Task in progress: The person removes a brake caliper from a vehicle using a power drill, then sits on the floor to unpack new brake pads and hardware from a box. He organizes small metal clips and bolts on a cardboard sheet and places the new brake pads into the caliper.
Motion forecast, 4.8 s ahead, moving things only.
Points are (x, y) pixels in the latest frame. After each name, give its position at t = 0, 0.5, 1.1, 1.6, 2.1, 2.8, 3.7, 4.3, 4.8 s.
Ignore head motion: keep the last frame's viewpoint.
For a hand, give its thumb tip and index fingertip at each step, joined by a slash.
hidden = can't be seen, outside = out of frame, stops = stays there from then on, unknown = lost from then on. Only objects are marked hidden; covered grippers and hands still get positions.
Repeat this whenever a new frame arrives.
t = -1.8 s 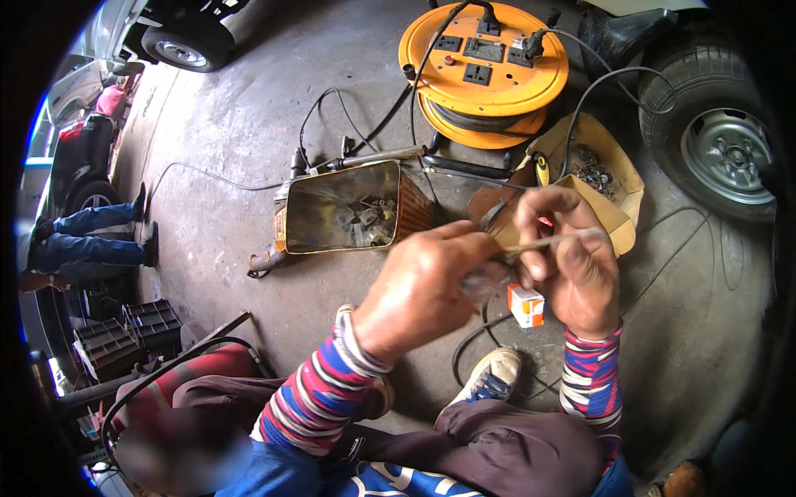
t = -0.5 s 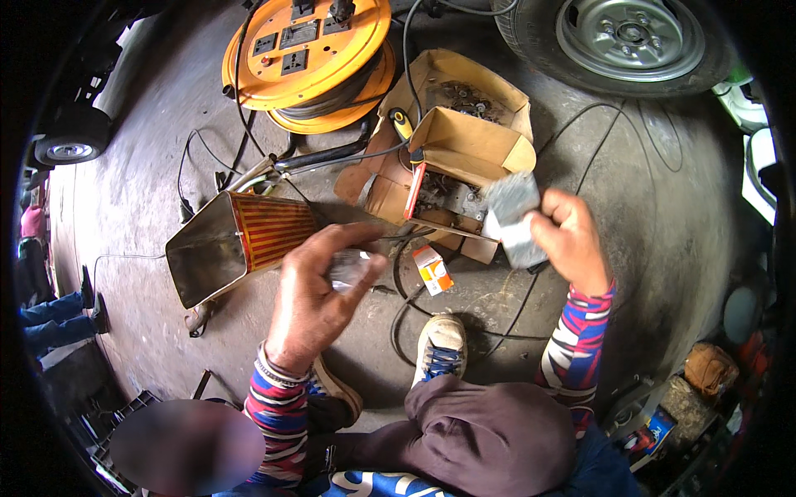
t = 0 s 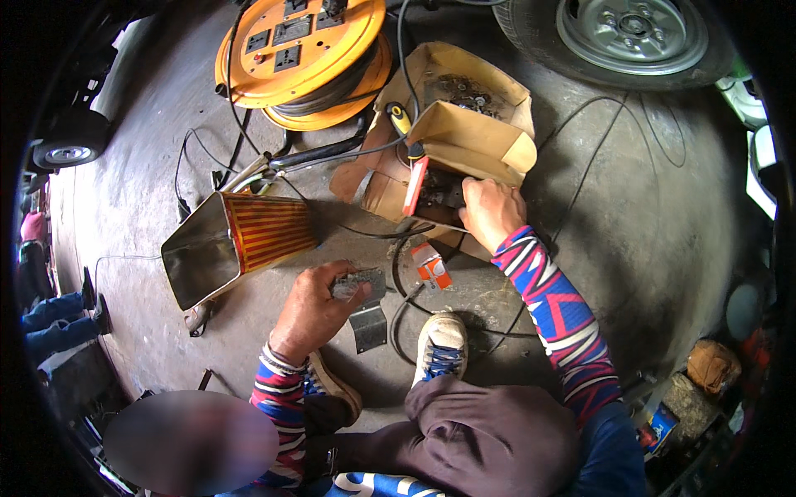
red and black Brembo brake pad box: (463, 171) (463, 171) (463, 171) (463, 171) (463, 171) (463, 171) (455, 175) (473, 174) (427, 133)
small clear plastic bag: (345, 288) (358, 298) (347, 256) (346, 226) (340, 286) (383, 315) (197, 268) (307, 273) (269, 207)
bent galvanized metal plate: (366, 311) (371, 314) (403, 271) (414, 240) (364, 306) (388, 313) (370, 324) stops
second galvanized metal plate: (454, 196) (444, 194) (402, 226) (402, 182) (369, 271) hidden hidden hidden hidden
metal rotary burr bit: hidden hidden hidden hidden (475, 213) (460, 224) (214, 222) (320, 262) hidden
left hand: (370, 290)/(355, 274) (378, 302)/(366, 285) (387, 251)/(377, 241) (373, 209)/(366, 200) (363, 286)/(351, 267) (381, 317)/(381, 301) (217, 249)/(206, 237) (335, 260)/(323, 245) (294, 197)/(315, 155)
right hand: (466, 207)/(472, 195) (474, 195)/(480, 191) (427, 263)/(422, 263) (443, 250)/(433, 248) (487, 212)/(481, 211) (469, 234)/(476, 206) (501, 195)/(503, 169) (505, 214)/(505, 201) (494, 197)/(494, 151)

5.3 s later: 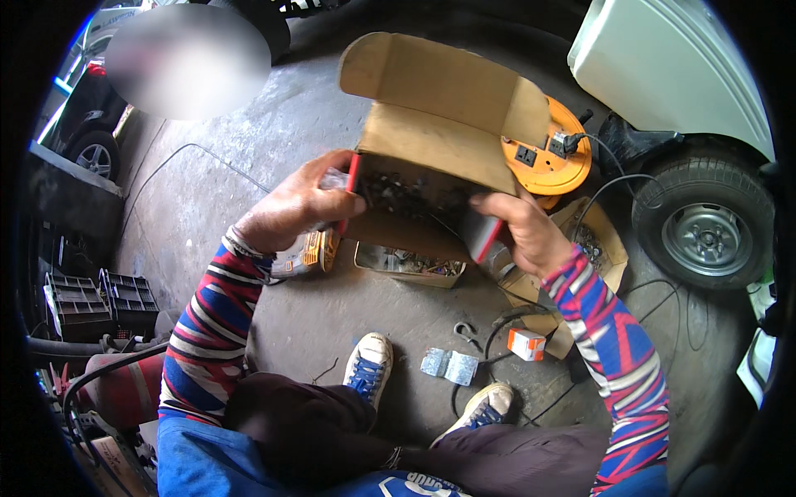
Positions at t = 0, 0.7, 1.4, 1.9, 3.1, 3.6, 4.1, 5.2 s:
red and black Brembo brake pad box: (429, 174) (416, 214) (391, 263) (393, 246) (489, 156) (447, 194) (482, 161) (538, 208)
small clear plastic bag: (333, 186) (336, 231) hidden hidden (321, 196) (299, 209) (328, 200) hidden
left hand: (361, 204)/(369, 169) (349, 255)/(347, 183) (353, 248)/(345, 174) (352, 229)/(349, 167) (353, 191)/(356, 184) (290, 139)/(316, 187) (304, 151)/(361, 176) (413, 210)/(419, 169)
right hand: (483, 206)/(468, 168) (436, 250)/(443, 207) (424, 268)/(450, 214) (441, 257)/(451, 209) (527, 184)/(511, 176) (510, 202)/(493, 181) (541, 174)/(525, 170) (612, 189)/(598, 154)

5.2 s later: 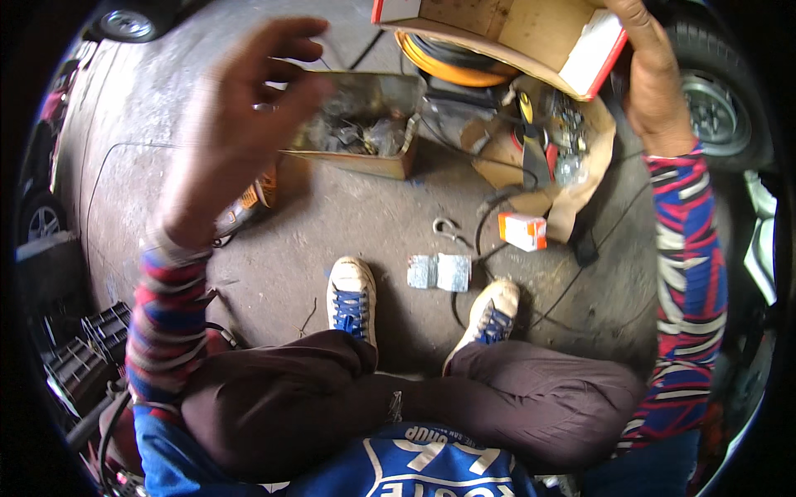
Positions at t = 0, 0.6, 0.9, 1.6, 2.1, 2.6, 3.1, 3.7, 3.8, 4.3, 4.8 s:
red and black Brembo brake pad box: (510, 35) (656, 237) (635, 317) (603, 315) (602, 317) (602, 317) (602, 317) (602, 317) (596, 320) (665, 264) (541, 9)
bent galvanized metal plate: (439, 272) (439, 272) (436, 276) (449, 284) (463, 283) (470, 279) (499, 279) (534, 294) (551, 306) (583, 187) hidden
small black box-shaped part: (585, 248) (585, 248) (585, 248) (585, 248) (577, 269) (517, 296) (522, 308) (538, 314) (554, 313) (585, 162) hidden
left hand: (323, 84)/(322, 33) (439, 255)/(455, 232) (424, 266)/(428, 252) (434, 294)/(440, 279) (464, 288)/(461, 278) (478, 299)/(478, 288) (509, 296)/(507, 292) (541, 329)/(550, 304) (552, 335)/(556, 313) (575, 219)/(597, 187) unknown
right hand: (619, 2)/outside (685, 284)/(677, 264) (642, 351)/(630, 337) (584, 303)/(603, 298) (562, 274)/(582, 264) (511, 292)/(503, 289) (517, 308)/(514, 292) (561, 356)/(554, 359) (562, 355)/(555, 357) (618, 282)/(608, 284) (632, 75)/(605, 86)

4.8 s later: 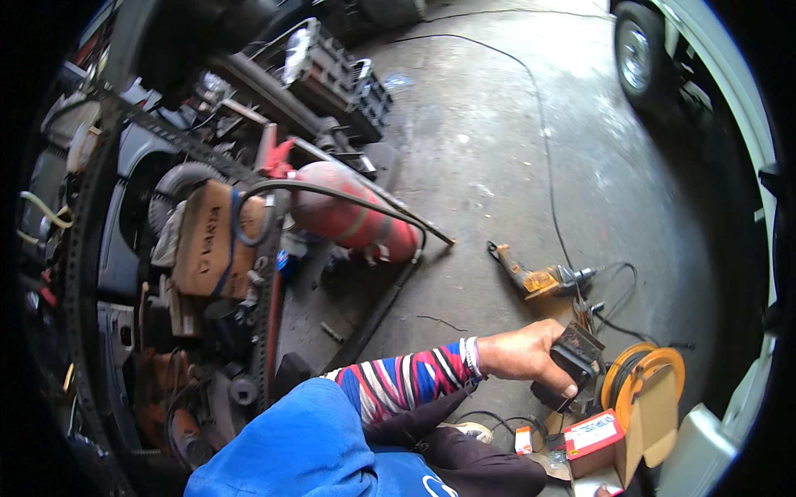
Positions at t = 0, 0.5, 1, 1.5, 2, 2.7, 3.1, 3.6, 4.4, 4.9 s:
red and black Brembo brake pad box: (616, 441) (577, 444) outside (277, 439) (100, 410) hidden hidden hidden hidden hidden
bent galvanized metal plate: (582, 342) (298, 325) (232, 381) hidden hidden hidden hidden hidden hidden hidden
small black box-shaped part: (565, 373) (318, 371) (258, 395) hidden hidden hidden hidden hidden hidden hidden
left hand: (569, 396)/(589, 372) (314, 347)/(331, 331) (240, 373)/(247, 374) (200, 371)/(231, 368) (81, 420)/(88, 382) unknown
right hand: (590, 474)/(589, 466) (592, 496)/(617, 462) outside (287, 491)/(317, 435) (198, 357)/(178, 323) (113, 434)/(147, 458) (139, 487)/(157, 485) (110, 459)/(126, 453) outside/(142, 466) (127, 484)/(142, 463)

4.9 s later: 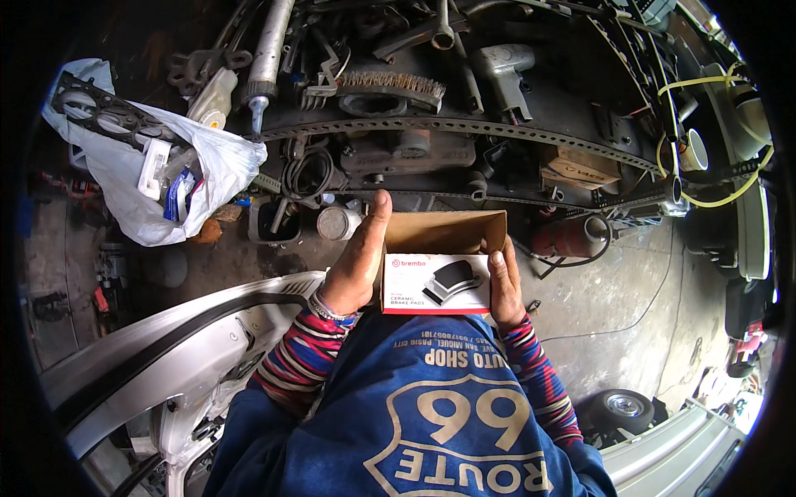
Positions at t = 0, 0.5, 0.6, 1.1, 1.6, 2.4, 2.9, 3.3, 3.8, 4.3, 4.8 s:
red and black Brembo brake pad box: (439, 267) (443, 263) (441, 267) (442, 259) (447, 268) (444, 284) (462, 277) (497, 287) (468, 252) (359, 180) (127, 100)
left hand: (383, 213)/(387, 191) (376, 202)/(415, 213) (374, 206)/(405, 216) (383, 197)/(416, 210) (394, 214)/(405, 212) (403, 248)/(421, 238) (421, 285)/(425, 239) (472, 300)/(461, 244) (402, 265)/(381, 234) (241, 255)/(235, 234) (188, 213)/(194, 210)
right hand: (495, 252)/(489, 223) (510, 261)/(488, 228) (505, 265)/(485, 230) (492, 265)/(487, 228) (498, 280)/(497, 240) (480, 293)/(477, 251) (494, 288)/(513, 244) (532, 300)/(531, 236) (514, 259)/(490, 236) (399, 228)/(454, 105) (162, 139)/outside

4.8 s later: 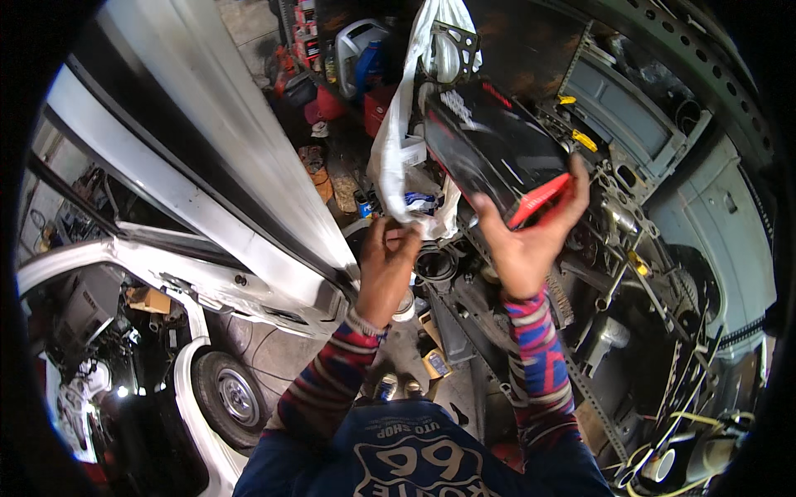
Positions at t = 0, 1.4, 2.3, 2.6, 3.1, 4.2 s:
red and black Brembo brake pad box: (498, 152) (449, 176) (431, 353) (487, 379) (590, 369) (597, 351)
left hand: (416, 226)/(409, 222) (388, 220)/(380, 216) (404, 307)/(396, 277) (402, 311)/(396, 289) (354, 393)/(359, 390) (378, 489)/(381, 493)
right hand: (481, 197)/(578, 159) (446, 215)/(495, 177) (452, 371)/(472, 352) (515, 396)/(503, 387) (609, 380)/(600, 373) (595, 321)/(592, 319)

